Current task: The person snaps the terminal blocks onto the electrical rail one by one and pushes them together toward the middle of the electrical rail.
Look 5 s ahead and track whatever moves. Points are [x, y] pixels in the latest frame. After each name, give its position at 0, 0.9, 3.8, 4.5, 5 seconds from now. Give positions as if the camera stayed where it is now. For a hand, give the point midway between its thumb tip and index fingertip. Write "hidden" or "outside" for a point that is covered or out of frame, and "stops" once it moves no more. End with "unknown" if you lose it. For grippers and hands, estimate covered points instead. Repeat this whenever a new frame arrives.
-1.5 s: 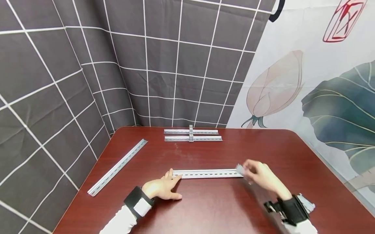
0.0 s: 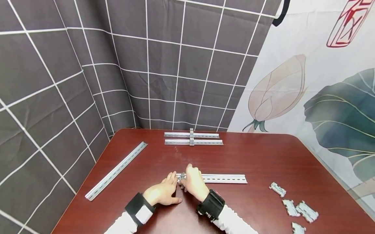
gray terminal block: [278, 189] [278, 189] [270, 189] [237, 156] [203, 176]
right hand: [185, 179] [180, 182] [272, 190] [239, 158] [208, 178]

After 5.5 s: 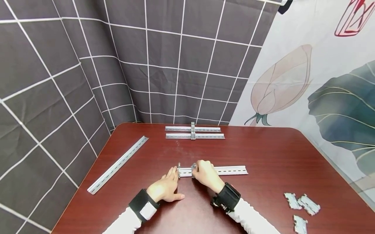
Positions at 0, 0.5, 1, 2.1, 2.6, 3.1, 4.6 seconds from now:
gray terminal block: [311, 203] [311, 203] [311, 203] hidden hidden [299, 194] [230, 164]

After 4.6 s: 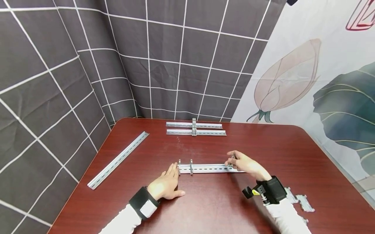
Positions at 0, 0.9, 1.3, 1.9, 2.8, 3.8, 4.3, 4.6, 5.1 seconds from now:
gray terminal block: [192, 167] [192, 167] [192, 167] [192, 167] [192, 167] [192, 167] [190, 167] [195, 166] [201, 165]
gray terminal block: [232, 163] [225, 166] [223, 165] [224, 166] [215, 166] [206, 166] hidden hidden hidden
right hand: [232, 158] [230, 170] [229, 169] [230, 171] [221, 170] [206, 167] [194, 170] [200, 171] [205, 171]

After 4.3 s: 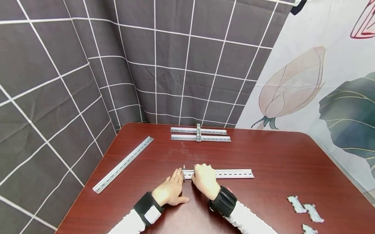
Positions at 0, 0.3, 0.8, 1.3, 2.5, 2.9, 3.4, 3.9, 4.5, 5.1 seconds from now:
gray terminal block: [195, 172] [199, 171] [206, 170] [209, 171] [221, 166] stops
right hand: [199, 175] [204, 176] [210, 176] [213, 176] [187, 175] [190, 175] [202, 176] [208, 176] [211, 175] [212, 175]

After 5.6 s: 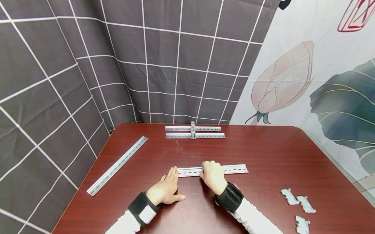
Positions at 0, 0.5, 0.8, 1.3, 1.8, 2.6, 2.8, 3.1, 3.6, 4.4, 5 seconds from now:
slotted metal rail: [212, 170] [212, 170] [212, 170] [205, 166] [199, 156] [199, 150] [200, 149] [200, 148] stops
right hand: [208, 175] [213, 174] [235, 174] [231, 173] [224, 165] [223, 157] [223, 155] [223, 154] stops

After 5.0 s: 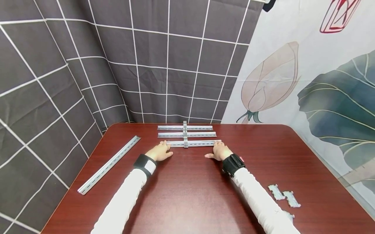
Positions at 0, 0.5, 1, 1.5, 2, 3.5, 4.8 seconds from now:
slotted metal rail: [111, 163] [111, 163] [111, 163] [110, 166] [111, 183] [136, 191] [185, 164]
right hand: [214, 150] [216, 149] [201, 160] [152, 171] [134, 179] [160, 187] [205, 168]

